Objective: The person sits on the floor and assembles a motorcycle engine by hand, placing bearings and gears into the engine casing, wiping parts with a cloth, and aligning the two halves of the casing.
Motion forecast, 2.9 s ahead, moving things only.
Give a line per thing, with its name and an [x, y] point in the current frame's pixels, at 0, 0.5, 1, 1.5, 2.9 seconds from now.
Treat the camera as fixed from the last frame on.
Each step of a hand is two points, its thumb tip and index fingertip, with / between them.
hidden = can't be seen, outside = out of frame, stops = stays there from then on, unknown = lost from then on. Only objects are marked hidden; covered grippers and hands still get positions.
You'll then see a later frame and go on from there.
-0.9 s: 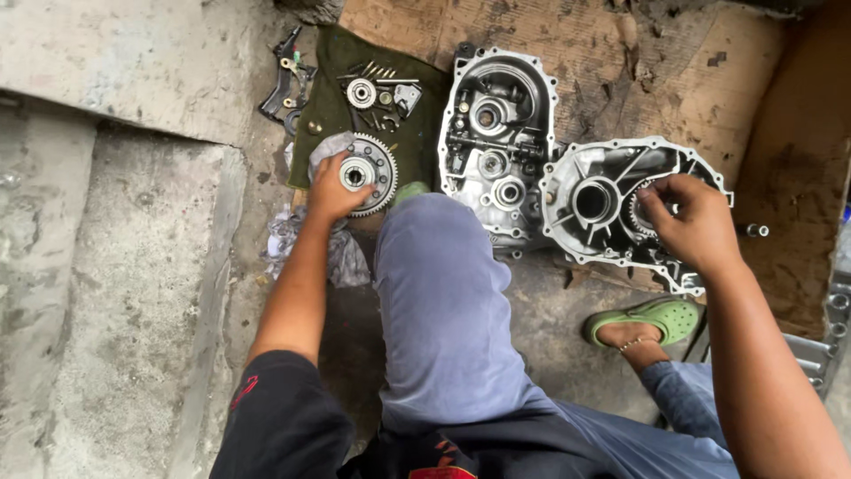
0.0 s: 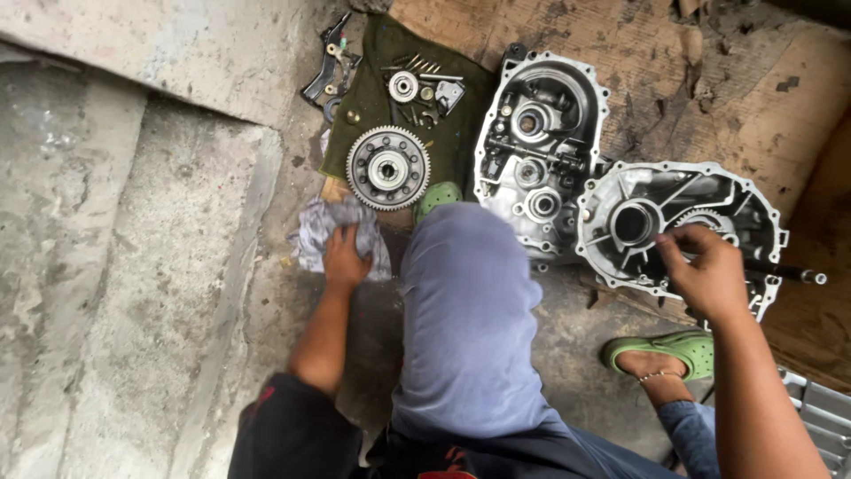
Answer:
grey cloth rag: [340, 237] [364, 241] [364, 241] [364, 241] hidden
small steel gear with bearing: [403, 88] [403, 88] [407, 98] [407, 110] [829, 273]
left hand: [377, 254]/[352, 219] [378, 128]/[366, 104] [407, 121]/[411, 82] [410, 134]/[409, 92] [529, 141]/[528, 122]
right hand: [663, 240]/[670, 240] [628, 265]/[635, 265] [605, 259]/[613, 259] [593, 249]/[600, 250] [792, 246]/[800, 256]

